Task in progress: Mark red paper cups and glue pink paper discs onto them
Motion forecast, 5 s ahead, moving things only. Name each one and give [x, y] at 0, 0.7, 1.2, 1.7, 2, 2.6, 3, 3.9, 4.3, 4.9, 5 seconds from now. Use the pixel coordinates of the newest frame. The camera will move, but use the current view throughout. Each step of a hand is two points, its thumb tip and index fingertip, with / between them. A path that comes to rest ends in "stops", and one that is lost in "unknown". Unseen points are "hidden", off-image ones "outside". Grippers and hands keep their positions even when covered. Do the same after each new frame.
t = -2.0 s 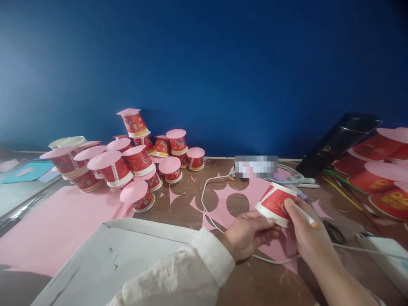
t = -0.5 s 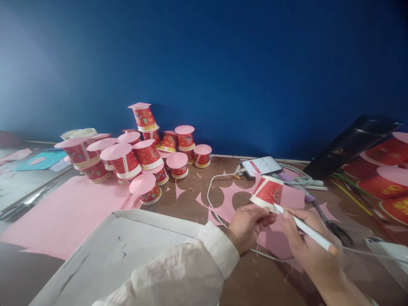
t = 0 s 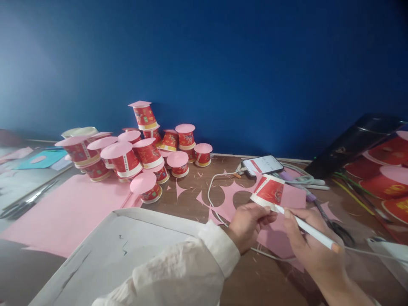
white marker with orange end: [305, 226] [305, 227] [311, 230] [317, 229] [317, 229] [311, 227] stops

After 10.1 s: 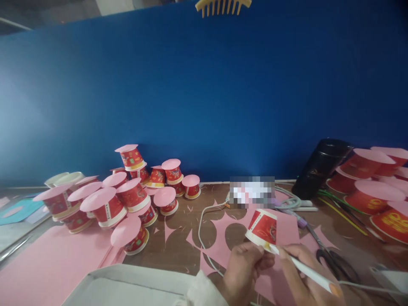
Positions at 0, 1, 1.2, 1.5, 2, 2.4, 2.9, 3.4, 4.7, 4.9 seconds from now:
red paper cup with white rim: [263, 229] [260, 229] [261, 229] [260, 229] [260, 231] [260, 230] [261, 231] [261, 230] [276, 237] [276, 236]
white marker with orange end: [303, 268] [301, 269] [300, 269] [300, 268] [301, 267] [303, 268] [303, 267] [301, 268] [301, 247] [303, 249]
left hand: [267, 245]/[272, 249] [266, 247]/[270, 254] [266, 247]/[270, 255] [266, 247]/[271, 254] [267, 247]/[273, 254] [267, 247]/[272, 255] [268, 248]/[273, 254] [268, 247]/[272, 257] [275, 258]/[280, 259] [271, 253]/[275, 252]
right hand: [282, 256]/[279, 255] [278, 254]/[277, 254] [278, 255]/[277, 254] [278, 253]/[277, 253] [280, 252]/[280, 252] [279, 252]/[278, 253] [281, 251]/[281, 252] [279, 253]/[278, 255] [281, 232]/[281, 226] [284, 235]/[280, 229]

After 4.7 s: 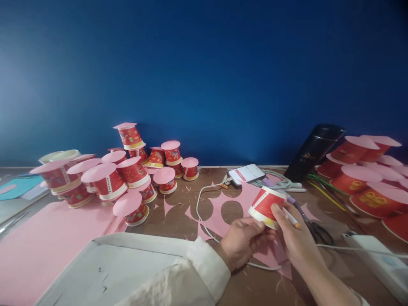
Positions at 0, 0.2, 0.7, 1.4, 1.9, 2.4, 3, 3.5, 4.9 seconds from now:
red paper cup with white rim: [268, 207] [268, 207] [252, 197] stops
white marker with orange end: [289, 216] [291, 217] [302, 220] [292, 231] [286, 232] [283, 240] [283, 236] [281, 240] [282, 233]
left hand: [266, 222]/[270, 225] [263, 218]/[267, 219] [245, 206]/[246, 206] [245, 206]/[246, 207] [249, 207]/[248, 208] [248, 205]/[248, 208] [249, 207]/[249, 209] [249, 208]/[250, 209] [252, 210]/[252, 211]
right hand: [273, 204]/[273, 201] [275, 206]/[272, 203] [291, 212]/[287, 196] [275, 221]/[274, 218] [271, 223]/[267, 217] [266, 228]/[261, 224] [268, 226]/[263, 222] [266, 227]/[262, 223] [268, 224]/[263, 217]

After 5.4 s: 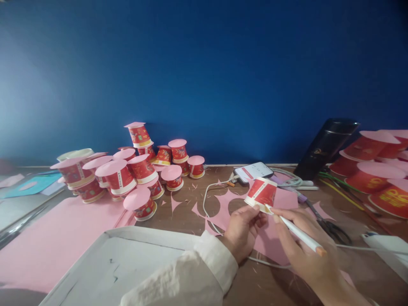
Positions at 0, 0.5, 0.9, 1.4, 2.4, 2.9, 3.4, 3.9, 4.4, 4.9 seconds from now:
white marker with orange end: [296, 230] [296, 231] [293, 232] [289, 235] [290, 234] [292, 228] [296, 232] stops
left hand: [262, 205]/[262, 208] [263, 205]/[263, 208] [262, 205]/[263, 209] [263, 204]/[263, 209] [263, 207]/[264, 214] [267, 209]/[270, 212] [269, 211]/[270, 221] [272, 212]/[276, 219] [271, 212]/[273, 224] [270, 212]/[273, 224]

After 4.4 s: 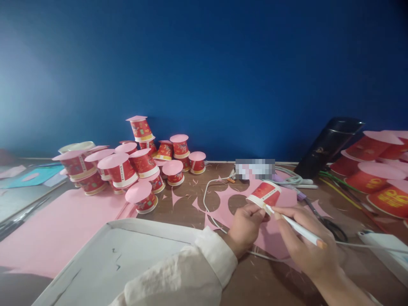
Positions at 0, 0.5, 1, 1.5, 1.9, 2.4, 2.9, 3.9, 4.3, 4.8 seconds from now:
white marker with orange end: [295, 226] [295, 226] [308, 227] [296, 222] [290, 225] [289, 226] [288, 225] [286, 226] [298, 224] [287, 220]
left hand: [270, 208]/[272, 219] [270, 208]/[272, 220] [267, 205]/[269, 207] [268, 206]/[271, 207] [269, 205]/[270, 211] [266, 205]/[268, 211] [265, 205]/[267, 213] [267, 205]/[268, 212] [264, 201]/[266, 202] [265, 202]/[268, 204]
right hand: [278, 216]/[274, 212] [277, 217]/[273, 214] [287, 211]/[289, 207] [277, 212]/[278, 209] [274, 218]/[274, 216] [274, 218]/[274, 215] [272, 217]/[272, 214] [272, 217]/[272, 217] [279, 215]/[280, 208] [273, 214]/[272, 210]

